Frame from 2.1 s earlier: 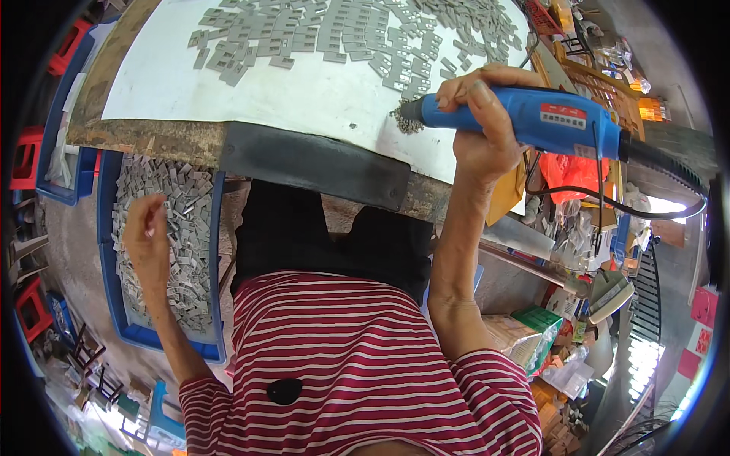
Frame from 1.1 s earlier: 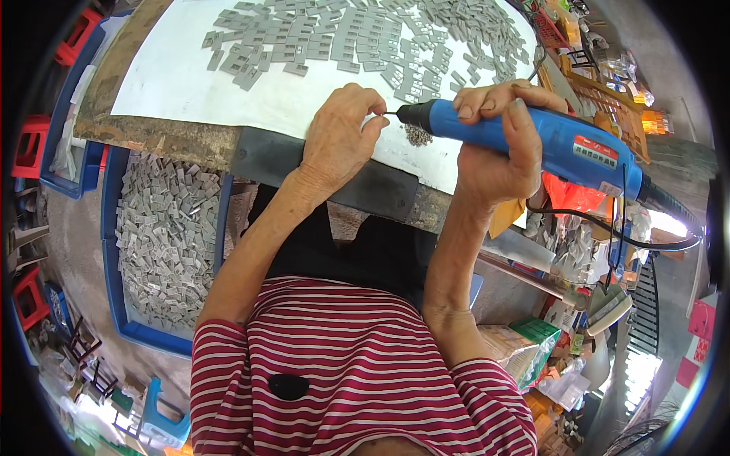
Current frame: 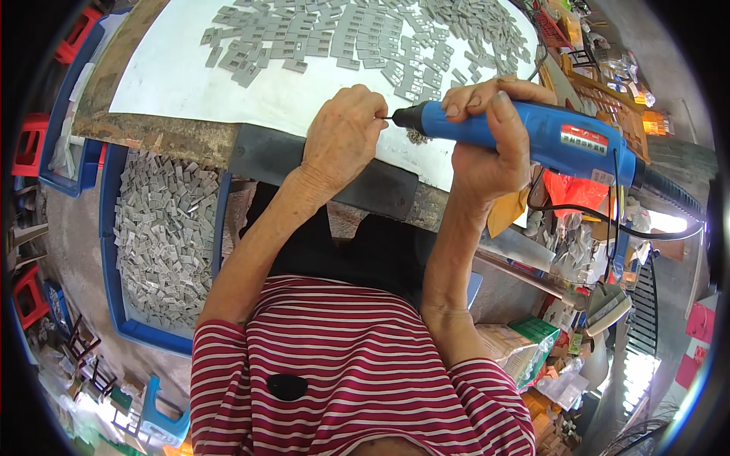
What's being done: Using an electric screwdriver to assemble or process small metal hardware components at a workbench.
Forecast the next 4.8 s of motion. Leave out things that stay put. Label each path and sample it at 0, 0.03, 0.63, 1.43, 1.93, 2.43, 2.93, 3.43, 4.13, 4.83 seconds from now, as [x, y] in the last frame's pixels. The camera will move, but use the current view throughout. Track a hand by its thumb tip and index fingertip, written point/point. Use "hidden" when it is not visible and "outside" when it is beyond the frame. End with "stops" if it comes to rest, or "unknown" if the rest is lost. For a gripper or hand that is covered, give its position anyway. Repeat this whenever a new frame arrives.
blue electric screwdriver: [521, 129] [521, 128] [528, 129] [522, 124] [511, 91] [480, 53] [462, 41] [457, 40] [445, 30] [448, 38]
small gray metal plate: [294, 65] [294, 65] [294, 65] [329, 88] [349, 102] stops
left hand: [381, 122]/[378, 114] [380, 123]/[378, 114] [367, 116]/[368, 102] [309, 78]/[313, 68] [347, 107]/[351, 94] [348, 107]/[347, 96] [348, 107]/[346, 96] [353, 107]/[348, 101] [348, 104]/[345, 98] [354, 109]/[349, 100]
right hand: [497, 97]/[516, 80] [497, 97]/[517, 80] [508, 99]/[526, 78] [495, 93]/[513, 77] [466, 56]/[490, 40] [416, 27]/[439, 14] [396, 20]/[421, 10] [389, 20]/[412, 14] [376, 28]/[390, 10] [373, 54]/[386, 18]

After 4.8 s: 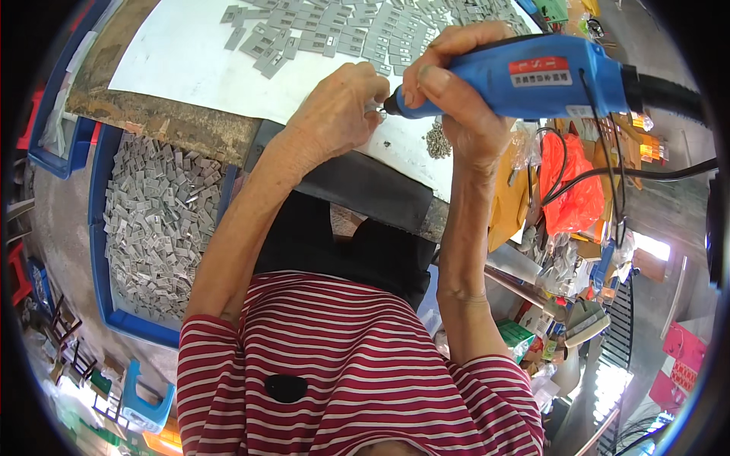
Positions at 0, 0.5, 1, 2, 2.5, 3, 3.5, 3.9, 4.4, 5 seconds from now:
blue electric screwdriver: [508, 80] [520, 143] [548, 151] [552, 161] [555, 177] [550, 176] [546, 172] [545, 173] [556, 179] [554, 176]
left hand: [378, 115]/[373, 106] [376, 115]/[373, 109] [373, 116]/[374, 108] [157, 212]/[156, 202] [399, 145]/[392, 122] [396, 135]/[389, 124] [394, 136]/[392, 128] [395, 138]/[392, 129] stops
right hand: [429, 77]/[449, 42] [432, 121]/[463, 86] [505, 120]/[521, 105] [532, 128]/[549, 111] [560, 153]/[574, 129] [553, 150]/[567, 126] [548, 153]/[555, 125] [543, 148]/[554, 122] [573, 168]/[581, 137] [568, 161]/[574, 131]

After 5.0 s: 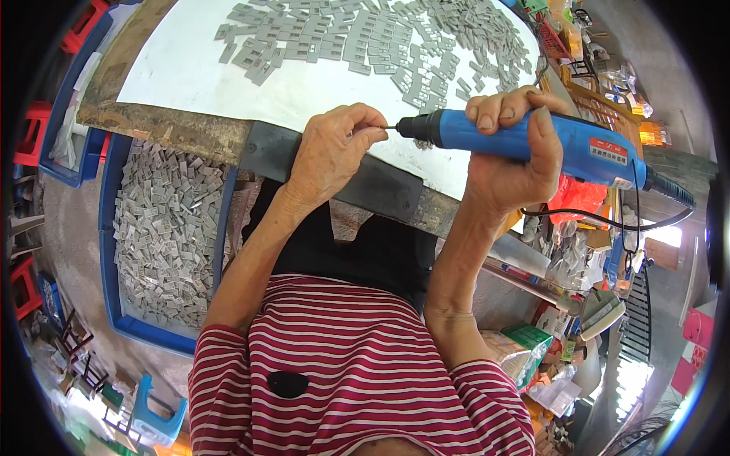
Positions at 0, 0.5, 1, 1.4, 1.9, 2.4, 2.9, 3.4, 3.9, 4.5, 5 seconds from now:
left hand: [381, 135]/[379, 127] [379, 137]/[381, 128] [382, 135]/[381, 129] [381, 134]/[382, 129] [381, 137]/[381, 129] [381, 139]/[383, 123] [380, 137]/[378, 129] [379, 139]/[377, 131] [379, 140]/[378, 132] [343, 118]/[347, 103] [261, 80]/[254, 65]
right hand: [541, 120]/[543, 92] [541, 124]/[540, 95] [544, 124]/[549, 96] [542, 122]/[548, 95] [528, 114]/[535, 91] [529, 113]/[536, 92] [524, 116]/[534, 91] [522, 116]/[532, 94] [516, 115]/[525, 93] [537, 126]/[544, 101] [525, 125]/[534, 102]

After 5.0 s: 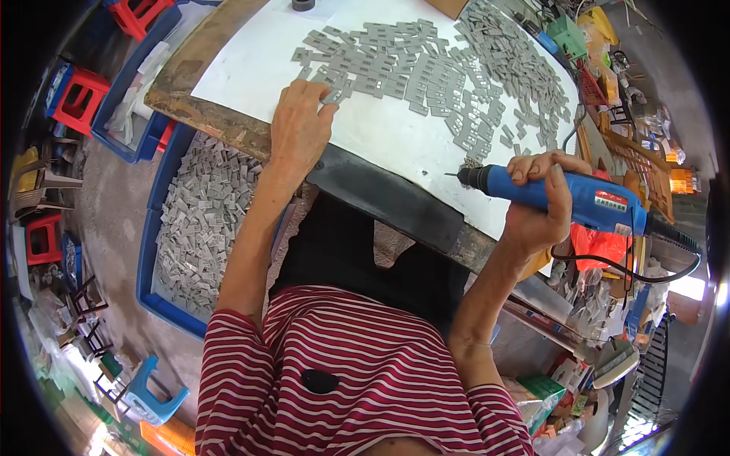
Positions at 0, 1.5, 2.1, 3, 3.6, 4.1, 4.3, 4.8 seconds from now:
blue electric screwdriver: [555, 194] [556, 188] [523, 114] [508, 106] [498, 88] [498, 89] [500, 97] [533, 124]
small gray metal plate: [332, 99] [406, 143] [412, 142] stops
left hand: [331, 107]/[326, 92] [393, 142]/[393, 136] [405, 146]/[408, 136] stops
right hand: [554, 173]/[563, 153] [546, 161]/[555, 144] [478, 87]/[496, 78] [458, 84]/[477, 77] [427, 94]/[443, 73] [435, 101]/[445, 73] [439, 106]/[451, 77] [481, 128]/[490, 90]

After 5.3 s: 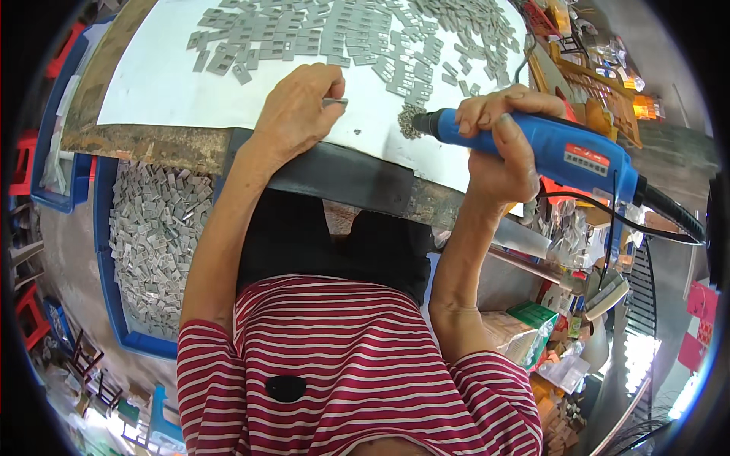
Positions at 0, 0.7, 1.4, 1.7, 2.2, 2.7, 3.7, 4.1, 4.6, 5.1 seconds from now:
left hand: [336, 106]/[330, 93] [167, 194]/[165, 179] [336, 135]/[341, 115] [379, 125]/[384, 108] [380, 121]/[377, 111] [379, 123]/[376, 113] [375, 123]/[372, 117] stops
right hand: [501, 119]/[526, 94] [483, 105]/[499, 84] [508, 101]/[521, 83] [522, 105]/[533, 84] [520, 106]/[532, 83] [517, 110]/[530, 88] [504, 106]/[520, 87] [508, 108]/[523, 86] [505, 106]/[520, 87] [500, 108]/[517, 89]

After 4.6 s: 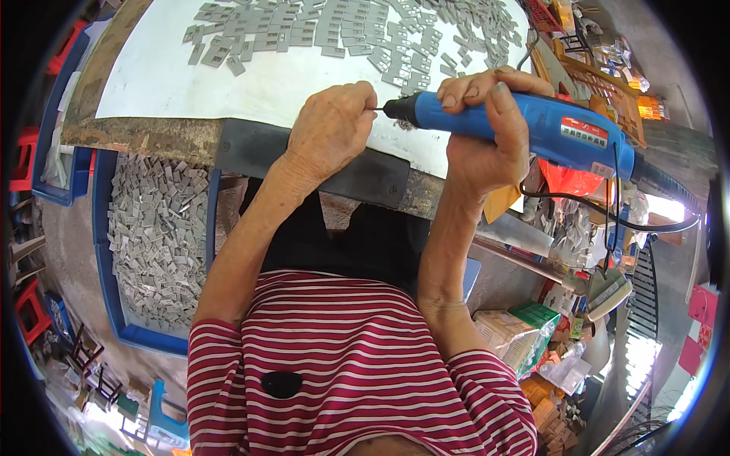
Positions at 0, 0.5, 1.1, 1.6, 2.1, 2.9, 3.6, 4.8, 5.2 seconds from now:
blue electric screwdriver: [519, 125] [517, 128] [533, 122] [569, 156] [569, 162] [565, 171] [566, 177] [497, 50] [481, 37]
small gray metal plate: [236, 65] [236, 65] [236, 65] [236, 65] hidden hidden [314, 95] [351, 100] [351, 99]
left hand: [369, 113]/[366, 107] [369, 115]/[364, 107] [362, 112]/[364, 98] [364, 101]/[365, 87] [268, 80]/[256, 74] [242, 72]/[217, 75] [312, 100]/[299, 97] [347, 108]/[342, 96] [347, 107]/[343, 94]
right hand: [499, 90]/[515, 71] [494, 92]/[513, 73] [518, 100]/[533, 70] [567, 139]/[580, 105] [564, 149]/[577, 115] [549, 157]/[563, 125] [539, 152]/[555, 124] [436, 24]/[449, 12] [406, 15]/[428, 3]

